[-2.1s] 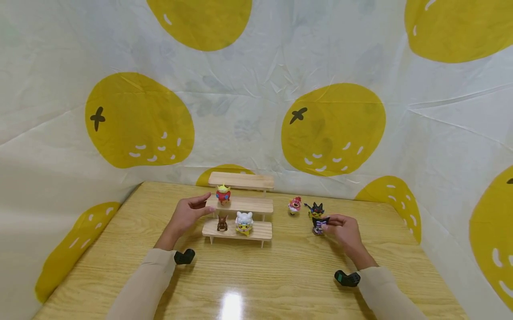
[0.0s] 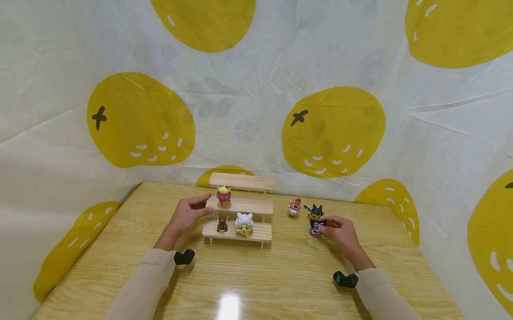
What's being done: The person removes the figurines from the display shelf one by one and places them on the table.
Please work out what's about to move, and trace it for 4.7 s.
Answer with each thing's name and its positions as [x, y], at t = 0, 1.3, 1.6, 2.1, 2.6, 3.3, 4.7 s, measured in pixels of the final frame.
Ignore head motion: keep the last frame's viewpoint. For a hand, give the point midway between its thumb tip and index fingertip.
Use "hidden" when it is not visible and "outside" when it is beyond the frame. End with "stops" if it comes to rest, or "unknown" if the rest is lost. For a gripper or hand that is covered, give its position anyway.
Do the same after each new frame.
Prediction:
right hand: [325, 224] [335, 202] [327, 198] [310, 195] [290, 195] [265, 195] [233, 193]

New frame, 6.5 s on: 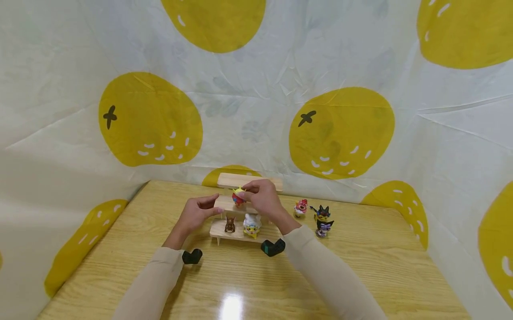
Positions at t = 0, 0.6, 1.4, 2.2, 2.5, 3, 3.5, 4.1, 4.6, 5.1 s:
yellow-headed figurine in red outfit: [238, 196] [248, 197] [259, 199] [271, 200] [275, 201] [283, 204] [288, 205] [291, 206] [292, 207] [294, 208]
right hand: [243, 193] [253, 194] [265, 195] [279, 196] [283, 197] [290, 199] [296, 199] [299, 201] stops

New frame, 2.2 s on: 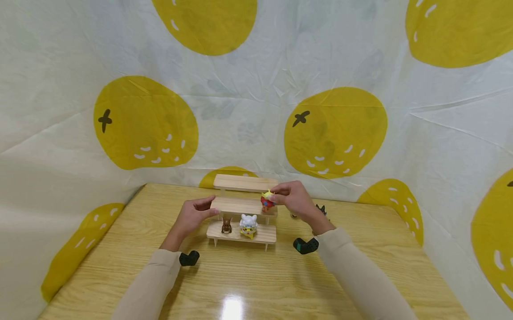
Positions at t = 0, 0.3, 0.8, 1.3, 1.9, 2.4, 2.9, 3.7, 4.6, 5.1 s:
yellow-headed figurine in red outfit: [267, 200] [271, 201] [279, 204] [284, 205] [287, 206] [288, 207] [290, 208] [292, 209] [296, 210] [297, 212]
right hand: [274, 196] [279, 196] [286, 198] [291, 199] [294, 200] [296, 201] [297, 202] [299, 203] [303, 206] [305, 207]

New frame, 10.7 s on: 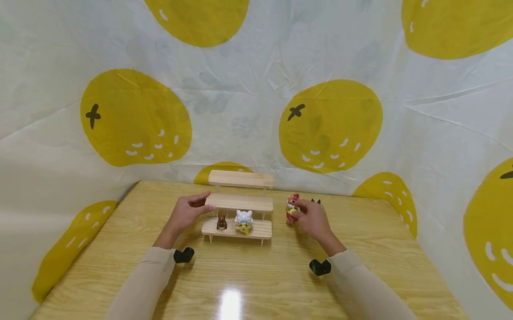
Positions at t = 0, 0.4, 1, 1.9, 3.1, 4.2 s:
yellow figurine with white hood: [244, 222] [244, 222] [244, 222] [243, 220] [249, 222] [270, 220]
right hand: [298, 208] [294, 207] [275, 219] [249, 220] [251, 222] [275, 220]

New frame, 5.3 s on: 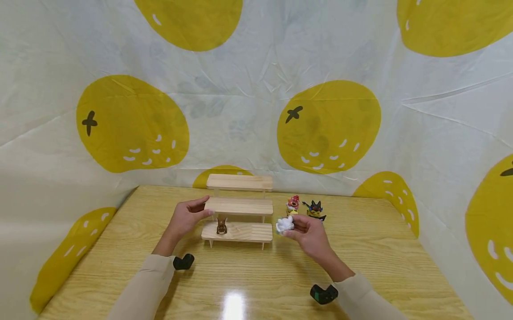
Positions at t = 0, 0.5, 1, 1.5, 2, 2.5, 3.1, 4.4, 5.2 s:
yellow figurine with white hood: [285, 226] [288, 228] [292, 229] [296, 231] [299, 233] [301, 234] [304, 235] [311, 236] [314, 237]
right hand: [291, 226] [294, 227] [297, 229] [302, 231] [305, 233] [307, 234] [311, 235] [316, 237] [321, 238]

